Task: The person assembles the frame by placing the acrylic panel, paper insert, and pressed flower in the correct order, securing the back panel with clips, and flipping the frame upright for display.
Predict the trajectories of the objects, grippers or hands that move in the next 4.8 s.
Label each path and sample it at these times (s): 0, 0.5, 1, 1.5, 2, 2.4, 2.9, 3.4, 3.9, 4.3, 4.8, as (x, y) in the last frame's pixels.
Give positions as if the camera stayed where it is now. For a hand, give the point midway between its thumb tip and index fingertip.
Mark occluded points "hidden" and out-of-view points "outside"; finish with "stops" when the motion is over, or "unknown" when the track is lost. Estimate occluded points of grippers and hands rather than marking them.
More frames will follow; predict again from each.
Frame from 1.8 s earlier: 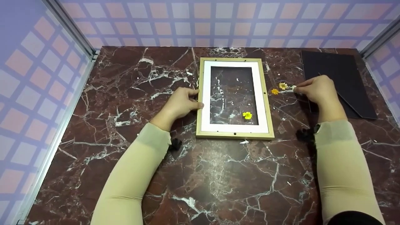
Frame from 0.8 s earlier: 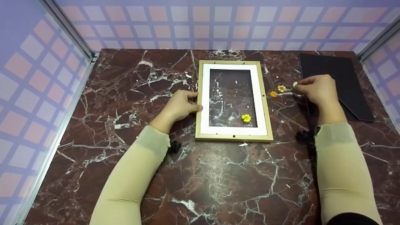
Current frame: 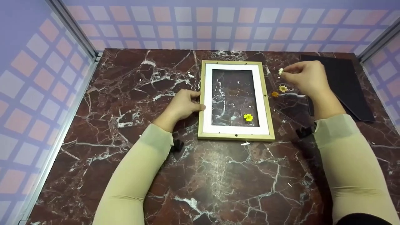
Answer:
white pressed daisy: (281, 72) (259, 74) (239, 80) (237, 86) (236, 91) stops
right hand: (279, 71) (258, 74) (240, 78) (237, 85) (235, 89) (246, 80) (267, 76) (279, 82) (280, 86) (280, 86) (280, 81)

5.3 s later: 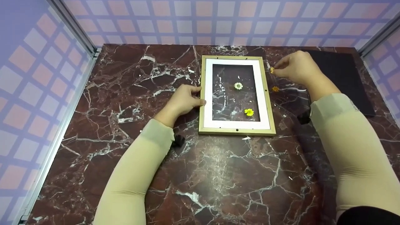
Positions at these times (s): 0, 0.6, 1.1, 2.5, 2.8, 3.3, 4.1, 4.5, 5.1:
pale yellow pressed daisy: (272, 70) (245, 77) (224, 89) (223, 97) stops
right hand: (271, 69) (243, 76) (224, 88) (251, 68) (272, 67) (278, 74) (274, 85) stops

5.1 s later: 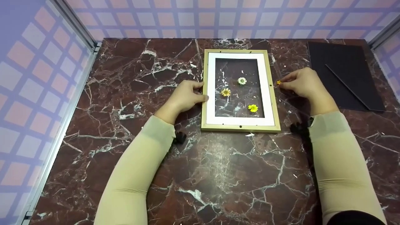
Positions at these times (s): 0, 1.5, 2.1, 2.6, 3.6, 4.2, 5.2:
orange pressed flower: (279, 83) (270, 77) (251, 84) (244, 90) (245, 94) stops
right hand: (277, 81) (267, 76) (250, 83) (243, 89) (264, 75) (312, 66) (360, 81)

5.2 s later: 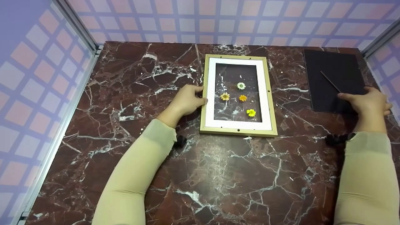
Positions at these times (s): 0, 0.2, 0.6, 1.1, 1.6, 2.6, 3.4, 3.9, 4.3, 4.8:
black back panel with stand: (338, 81) (338, 81) (338, 81) (333, 80) (320, 80) (301, 65) (265, 77) (247, 86) (242, 88) (241, 87)
right hand: (353, 88) (355, 90) (355, 90) (353, 90) (348, 87) (331, 74) (294, 81) (277, 87) (270, 89) (268, 89)

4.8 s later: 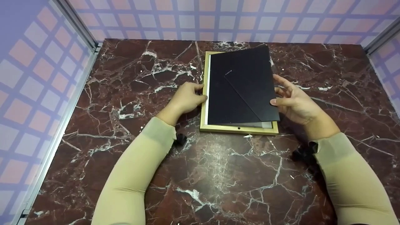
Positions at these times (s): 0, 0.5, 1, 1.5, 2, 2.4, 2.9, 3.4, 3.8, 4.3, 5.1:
right hand: (269, 86) (266, 91) (265, 94) (263, 96) (264, 93) (267, 94) (267, 95) (266, 95) (266, 99) (265, 97) (253, 120)

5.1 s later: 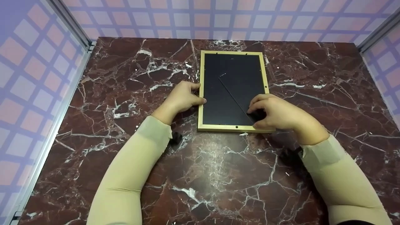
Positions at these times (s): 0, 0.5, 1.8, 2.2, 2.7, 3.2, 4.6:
left hand: (201, 90) (201, 90) (202, 92) (202, 92) (202, 92) (202, 92) (208, 95)
right hand: (249, 118) (249, 117) (250, 113) (249, 112) (247, 114) (248, 116) (223, 120)

